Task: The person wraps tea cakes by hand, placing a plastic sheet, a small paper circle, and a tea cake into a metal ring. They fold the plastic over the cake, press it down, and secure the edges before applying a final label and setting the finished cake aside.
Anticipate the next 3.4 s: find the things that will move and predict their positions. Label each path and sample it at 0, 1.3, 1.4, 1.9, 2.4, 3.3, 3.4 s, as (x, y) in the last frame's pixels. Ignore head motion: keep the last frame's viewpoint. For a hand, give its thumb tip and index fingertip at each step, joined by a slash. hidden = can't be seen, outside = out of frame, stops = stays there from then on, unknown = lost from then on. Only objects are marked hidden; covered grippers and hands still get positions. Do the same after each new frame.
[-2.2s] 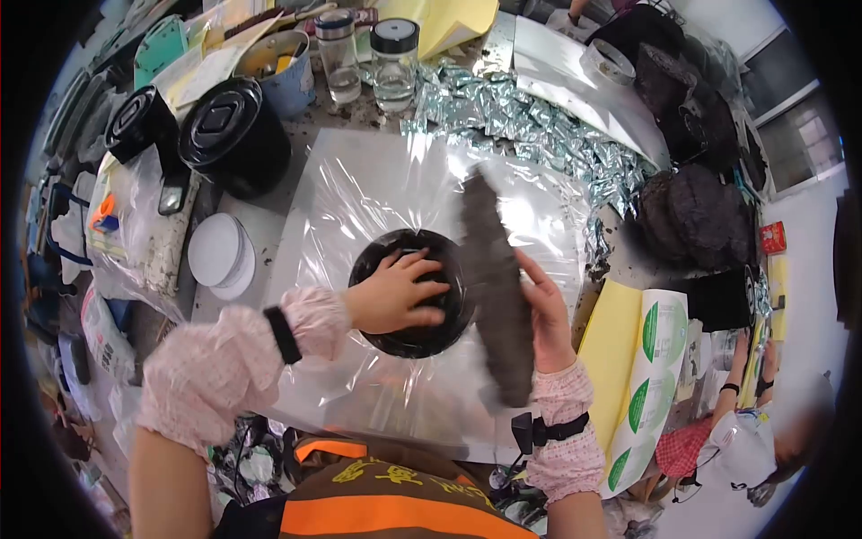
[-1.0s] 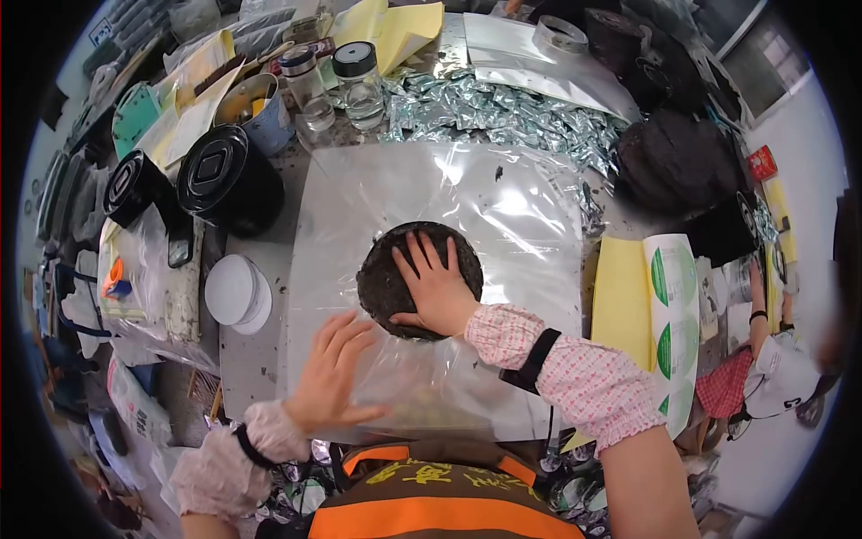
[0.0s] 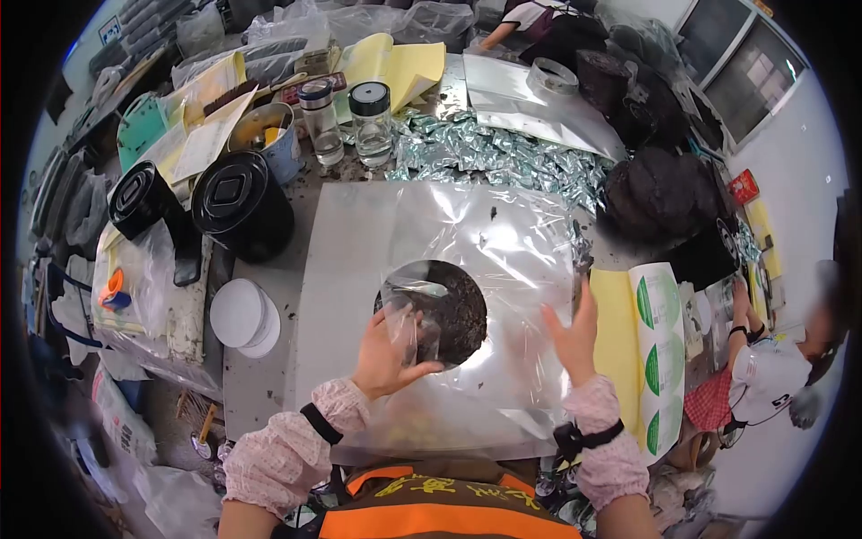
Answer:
clear plastic sheet: (461, 310) (444, 309) (441, 311) (437, 309) (434, 317) stops
small silver foil packet: hidden hidden hidden hidden hidden (600, 239) (577, 237)
left hand: (438, 365)/(419, 327) (436, 303)/(428, 286) (435, 312)/(434, 298) (450, 351)/(446, 302) (460, 343)/(453, 295) (447, 329)/(456, 287) (448, 330)/(455, 282)
right hand: (553, 305)/(570, 283) (448, 310)/(448, 307) (479, 282)/(465, 288) (453, 334)/(451, 321) (573, 251)/(568, 227) (604, 240)/(604, 244) (581, 241)/(581, 245)

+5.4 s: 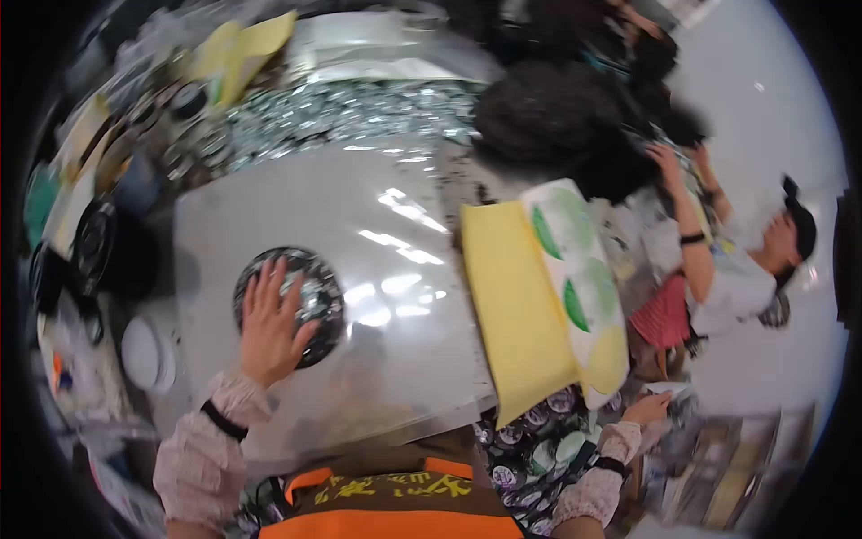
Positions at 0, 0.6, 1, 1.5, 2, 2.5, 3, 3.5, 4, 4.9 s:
metal ring: (290, 307) (290, 307) (290, 307) (281, 314) (314, 353) (323, 335) (258, 467) (295, 297) stops
round green label: hidden (258, 293) (263, 296) (270, 317) (287, 307) hidden hidden hidden hidden hidden
clear plastic sheet: hidden hidden hidden hidden hidden (282, 335) (296, 317) (310, 298) stops
white paper circle: hidden hidden hidden hidden hidden (138, 353) (138, 353) (138, 353) (139, 352) (268, 291)
dark round tea cake: hidden hidden hidden hidden hidden hidden hidden hidden (525, 111) (429, 119)
left hand: (309, 325)/(297, 274) (315, 330)/(306, 290) (297, 318)/(285, 273) (328, 330)/(307, 281) (237, 321)/(232, 302) (208, 468)/(205, 459) (205, 415)/(206, 413) (179, 390)/(174, 380) (154, 375)/(152, 377) (268, 340)/(271, 325)
right hand: (657, 387)/(660, 384) (283, 337)/(286, 259) (266, 329)/(250, 280) (278, 260)/(272, 251) (352, 306)/(345, 288) (354, 355)/(357, 322) (325, 474)/(313, 451) (413, 451)/(393, 439) (578, 134)/(577, 144) (473, 129)/(484, 121)

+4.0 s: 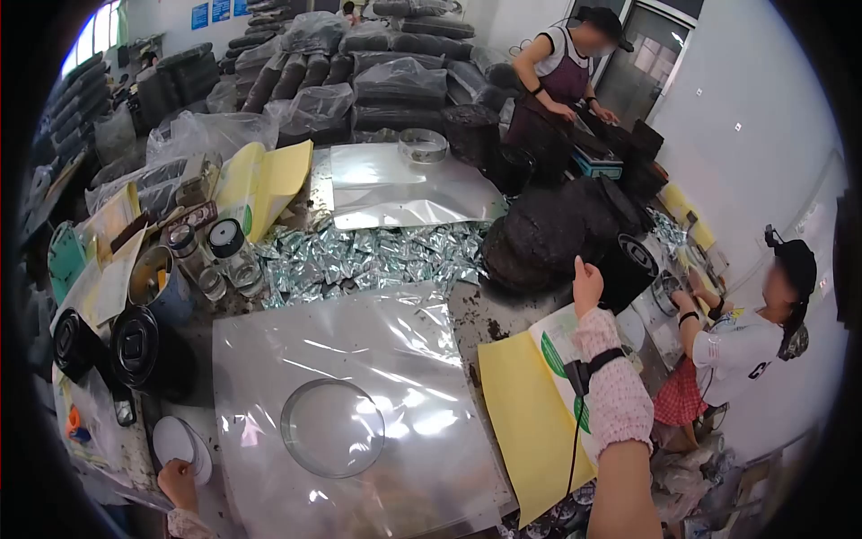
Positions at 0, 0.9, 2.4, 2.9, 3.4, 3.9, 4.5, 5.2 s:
white paper circle: (174, 446) (314, 426) hidden hidden hidden hidden hidden hidden
dark round tea cake: (528, 245) (443, 269) (332, 429) (333, 427) hidden hidden hidden hidden
round black plastic tray: (133, 346) (133, 346) (329, 420) (332, 426) hidden hidden hidden hidden
dark round tea cake: hidden hidden (394, 291) (387, 353) (327, 426) (333, 426) (332, 424) (326, 432)
left hand: (188, 467)/(185, 469) (312, 463)/(316, 452) (331, 477)/(329, 463) (366, 453)/(365, 414) (290, 420)/(283, 398) (334, 430)/(342, 396) outside/(300, 532) (363, 490)/(323, 444)
right hand: (577, 260)/(577, 268) (482, 275)/(492, 265) (433, 308)/(422, 301) (393, 352)/(372, 344) (348, 405)/(354, 370) (321, 461)/(309, 419) (321, 461)/(298, 407) (412, 419)/(424, 388)

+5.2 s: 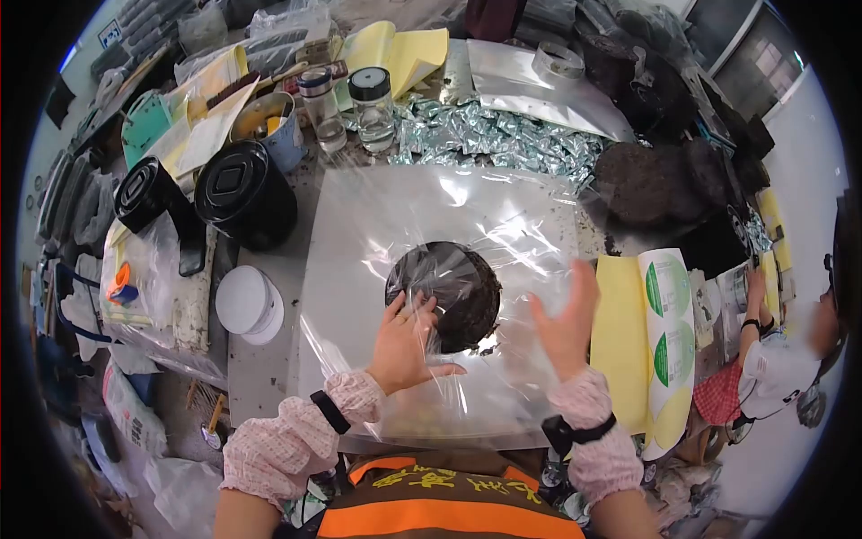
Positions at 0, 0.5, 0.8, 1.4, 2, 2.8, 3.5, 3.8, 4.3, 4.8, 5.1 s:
small silver foil packet: hidden hidden hidden hidden (579, 202) (449, 294) (464, 310) (464, 312) (464, 308) hidden hidden
round green label: (675, 354) (675, 354) (675, 354) (675, 354) (675, 354) (675, 354) (675, 354) (677, 350) (567, 330) (445, 297) (449, 295)
left hand: (460, 371)/(433, 310) (441, 329)/(430, 302) (437, 318)/(396, 263) (436, 300)/(440, 280) (465, 325)/(453, 275) (453, 318)/(438, 256) (464, 327)/(466, 276) (464, 327)/(467, 276) (468, 326)/(461, 277) (457, 330)/(457, 282) (446, 308)/(449, 271)
right hand: (534, 301)/(558, 270) (492, 326)/(515, 281) (449, 308)/(445, 277) (451, 288)/(455, 286) (579, 201)/(583, 206) (459, 298)/(466, 282) (640, 357)/(650, 346) (668, 368)/(673, 363) (584, 339)/(589, 332) (452, 295)/(463, 250) (415, 323)/(416, 277)

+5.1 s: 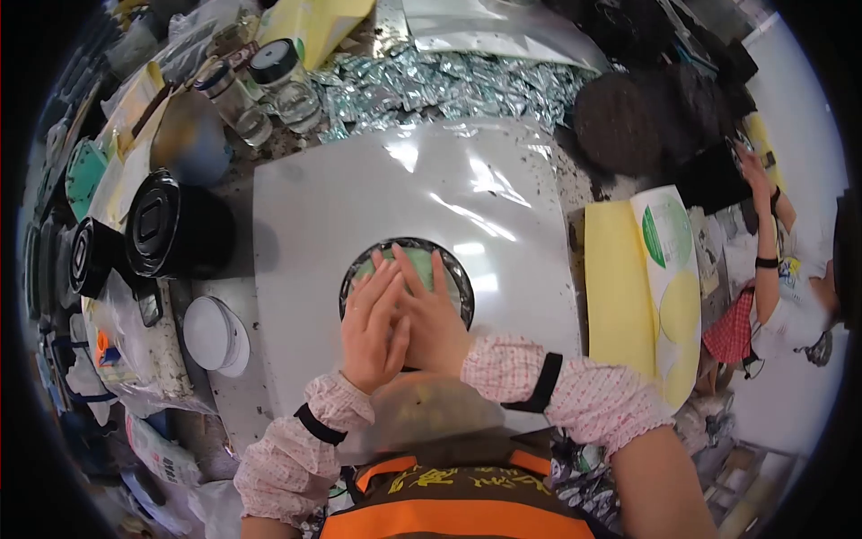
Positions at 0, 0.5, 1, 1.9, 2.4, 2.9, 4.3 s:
metal ring: (407, 303) (406, 313) (421, 357) (385, 440) (398, 296) (398, 296) hidden
round green label: (407, 299) (407, 321) (401, 316) hidden hidden hidden hidden
left hand: (406, 316)/(400, 272) (447, 339)/(427, 279) (336, 320)/(328, 297) (305, 429)/(303, 423) (289, 394)/(285, 384) (220, 345)/(217, 346) (160, 266)/(157, 265)
right hand: (378, 332)/(367, 281) (411, 259)/(409, 235) (484, 321)/(477, 302) (448, 465)/(451, 451) (459, 391)/(457, 361) (645, 182)/(646, 188) (644, 160)/(667, 165)

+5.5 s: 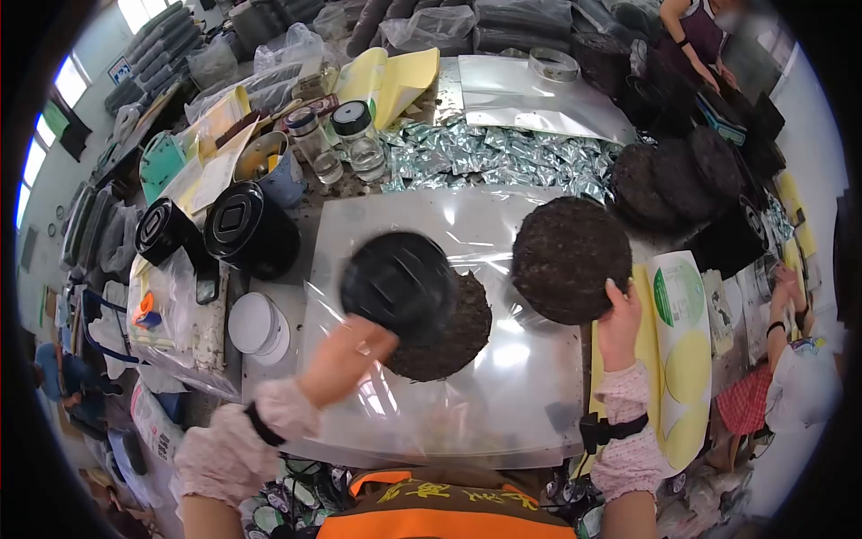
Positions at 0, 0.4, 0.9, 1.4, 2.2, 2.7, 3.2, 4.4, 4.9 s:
clear plastic sheet: (442, 327) (442, 327) (442, 327) (442, 327) (444, 318) (443, 312) (444, 315) (458, 304) (426, 311)
round black plastic tray: (399, 287) (429, 317) hidden hidden hidden hidden hidden hidden hidden
dark round tea cake: (571, 260) (544, 251) (424, 312) (426, 323) (429, 322) (414, 322) (416, 320) (425, 321) (415, 320)
left hand: (371, 347)/(378, 334) (451, 355)/(463, 306) (383, 290)/(394, 273) (421, 324)/(439, 292) (407, 379)/(371, 320) (433, 375)/(402, 339) (432, 376)/(404, 336) (417, 348)/(408, 330) (421, 358)/(405, 317)
right hand: (610, 283)/(613, 266) (587, 266)/(589, 245) (459, 377)/(438, 352) (398, 362)/(401, 307) (402, 351)/(396, 297) (437, 285)/(439, 280) (575, 293)/(576, 291) (572, 344)/(569, 339) (435, 314)/(439, 279)

